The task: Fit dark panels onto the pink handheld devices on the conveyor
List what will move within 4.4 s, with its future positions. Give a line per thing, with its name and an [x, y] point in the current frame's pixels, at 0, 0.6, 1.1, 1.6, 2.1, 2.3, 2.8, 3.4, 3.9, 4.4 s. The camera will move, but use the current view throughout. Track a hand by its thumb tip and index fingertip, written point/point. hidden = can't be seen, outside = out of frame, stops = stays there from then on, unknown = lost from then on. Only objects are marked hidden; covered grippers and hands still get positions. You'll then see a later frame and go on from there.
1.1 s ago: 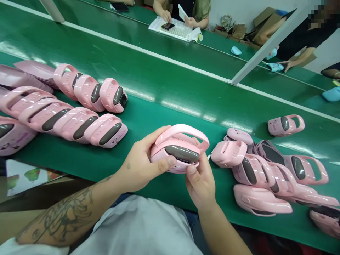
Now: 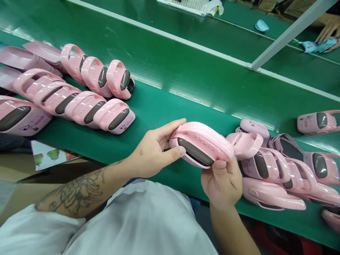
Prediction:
pink handheld device with handle: [200, 145] [203, 151] [199, 149] [206, 151] [204, 152] [203, 151] [199, 149] [201, 145] [199, 148] [208, 159]
left hand: [192, 155]/[189, 120] [191, 161]/[193, 126] [202, 152]/[196, 124] [204, 158]/[198, 122] [198, 156]/[201, 128] [200, 155]/[198, 127] [193, 152]/[196, 123] [187, 153]/[185, 121] [187, 159]/[185, 124] [192, 172]/[190, 129]
right hand: [221, 155]/[215, 138] [221, 169]/[221, 145] [217, 161]/[210, 139] [240, 157]/[210, 140] [245, 166]/[218, 148] [242, 165]/[220, 147] [200, 169]/[218, 140] [201, 166]/[214, 134] [210, 165]/[212, 137] unknown

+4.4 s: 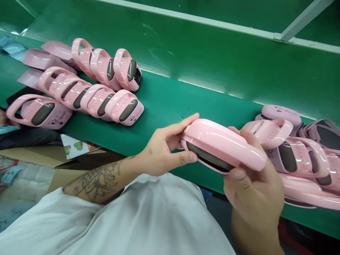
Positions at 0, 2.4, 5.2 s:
pink handheld device with handle: [220, 147] [206, 124] [201, 94]
left hand: [202, 160]/[200, 115] [185, 107]/[192, 110] [172, 61]/[191, 87]

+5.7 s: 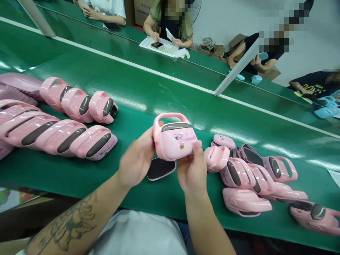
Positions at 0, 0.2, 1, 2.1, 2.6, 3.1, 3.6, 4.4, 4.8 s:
pink handheld device with handle: [175, 138] [176, 139] [136, 136] [162, 117] [181, 110] [208, 117] stops
pink handheld device with handle: [103, 108] [103, 108] [103, 108] [103, 108] [103, 108] [124, 118] [148, 129] [146, 133] [155, 131]
dark panel with pink rim: [160, 169] [160, 169] [160, 169] [160, 169] [160, 169] [151, 170] [169, 161] [181, 136] [176, 138]
right hand: [195, 140]/[183, 130] [200, 138]/[180, 131] [176, 143]/[167, 140] [170, 121]/[180, 115] [182, 113]/[194, 109] [171, 157]/[170, 159] [185, 149]/[188, 155] [189, 138]/[187, 133] [170, 141]/[170, 131]

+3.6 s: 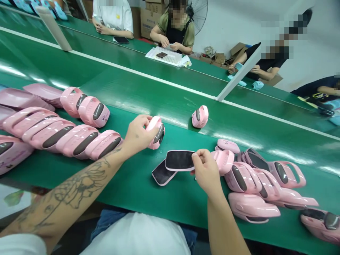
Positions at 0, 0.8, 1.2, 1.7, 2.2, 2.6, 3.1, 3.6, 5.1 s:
pink handheld device with handle: [155, 132] [153, 137] [162, 135] [167, 148] [169, 164] [169, 163] [169, 164] [168, 168] [171, 160]
dark panel with pink rim: [181, 161] [186, 142] [175, 142] [179, 150] [177, 164] [177, 164] [176, 165] [175, 168] [168, 175]
left hand: [159, 125]/[152, 131] [158, 145]/[153, 123] [170, 148]/[156, 123] [172, 167]/[169, 134] [173, 167]/[179, 153] [175, 168]/[179, 148] [176, 168]/[180, 151] [177, 171]/[178, 153] [168, 169]/[164, 141]
right hand: [191, 152]/[194, 158] [194, 141]/[192, 137] [176, 144]/[176, 135] [181, 162]/[187, 139] [165, 193]/[186, 146] [166, 188]/[183, 146] [163, 194]/[181, 147] [163, 193]/[181, 153] [183, 166]/[180, 150]

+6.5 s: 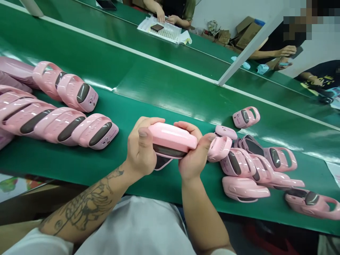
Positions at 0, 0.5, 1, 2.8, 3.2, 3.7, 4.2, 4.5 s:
pink handheld device with handle: [171, 140] [167, 138] [164, 126] [158, 116] [146, 194] [142, 190] [144, 193] [145, 194]
left hand: [139, 124]/[164, 122] [131, 124]/[161, 124] [124, 98]/[158, 112] [150, 101]/[163, 109] [142, 217]/[148, 160] [145, 203]/[148, 166] [145, 205]/[152, 170] [147, 208]/[153, 174]

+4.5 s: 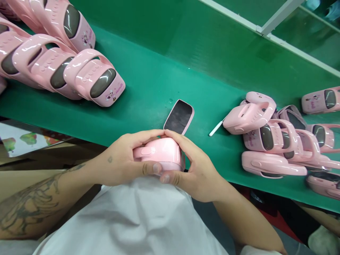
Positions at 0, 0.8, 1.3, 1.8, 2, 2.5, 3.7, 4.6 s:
pink handheld device with handle: [159, 154] [164, 158] [172, 162] [172, 161] [172, 162] [171, 160] [196, 138] [174, 155]
left hand: [162, 169]/[167, 135] [165, 174]/[167, 136] [174, 174]/[179, 150] unknown
right hand: [155, 177]/[157, 137] [166, 184]/[174, 138] [173, 179]/[175, 139] [178, 153]/[170, 147] [183, 160]/[170, 146] [191, 153]/[171, 145] [215, 146]/[208, 120] [173, 178]/[181, 131]

